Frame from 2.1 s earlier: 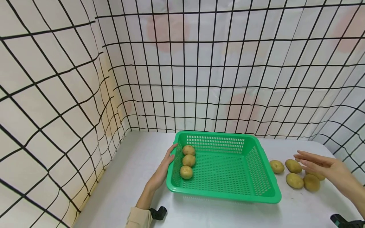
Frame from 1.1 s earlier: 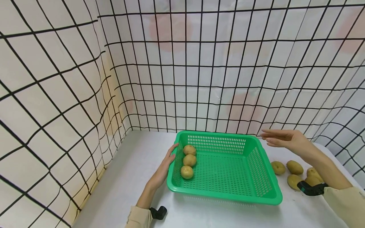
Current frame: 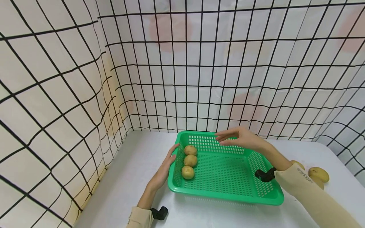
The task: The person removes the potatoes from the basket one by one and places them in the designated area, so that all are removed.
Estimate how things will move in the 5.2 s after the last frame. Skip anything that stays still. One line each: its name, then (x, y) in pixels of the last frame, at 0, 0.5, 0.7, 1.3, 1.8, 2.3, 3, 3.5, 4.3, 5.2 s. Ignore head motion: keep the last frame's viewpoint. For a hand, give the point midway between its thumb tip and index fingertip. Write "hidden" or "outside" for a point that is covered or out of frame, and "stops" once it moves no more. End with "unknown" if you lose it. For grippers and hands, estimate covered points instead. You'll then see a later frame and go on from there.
right hand: (220, 140) (210, 146) (206, 150) (198, 162) (195, 165) (193, 167) (191, 170) (190, 171) (189, 172) (190, 175)

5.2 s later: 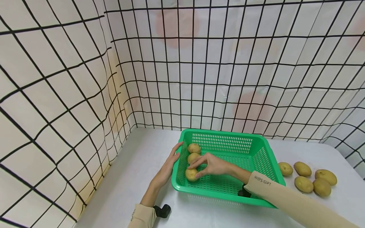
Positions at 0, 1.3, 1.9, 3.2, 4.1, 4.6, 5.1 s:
round yellow potato: (192, 174) (206, 144) (236, 145) (296, 176) (290, 188) stops
right hand: (194, 173) (209, 142) (240, 143) (299, 172) (289, 184) stops

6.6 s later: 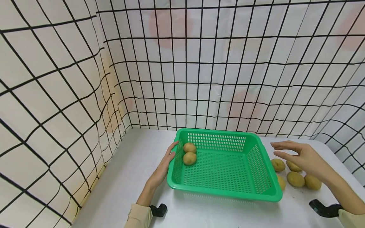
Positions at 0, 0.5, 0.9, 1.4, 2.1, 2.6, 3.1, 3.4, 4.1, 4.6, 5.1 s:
right hand: (275, 149) (250, 134) (232, 132) (216, 135) (201, 146) (196, 154) (195, 155) (194, 156) (192, 157) stops

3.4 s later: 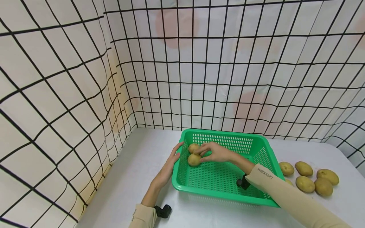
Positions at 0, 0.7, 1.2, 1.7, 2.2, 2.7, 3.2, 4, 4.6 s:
oval yellow-brown potato: (194, 160) (194, 160) (193, 161) (193, 162) (193, 162) (193, 163) (195, 163) (197, 156) (207, 144)
right hand: (200, 157) (197, 158) (197, 159) (197, 160) (196, 161) (196, 161) (197, 161) (200, 154) (209, 142)

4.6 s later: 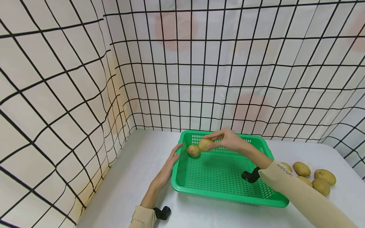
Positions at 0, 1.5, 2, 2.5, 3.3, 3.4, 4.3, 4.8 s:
oval yellow-brown potato: (205, 145) (308, 168) hidden hidden (316, 201) stops
right hand: (208, 143) (311, 160) unknown

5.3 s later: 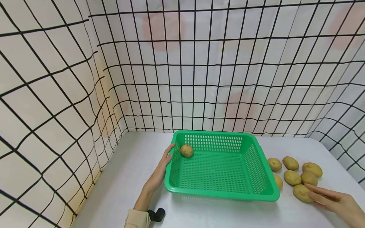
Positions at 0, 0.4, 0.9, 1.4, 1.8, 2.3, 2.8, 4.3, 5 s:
right hand: (308, 187) (316, 180) (293, 153) (267, 137) (250, 132) (228, 131) (212, 136) (194, 146) (191, 149)

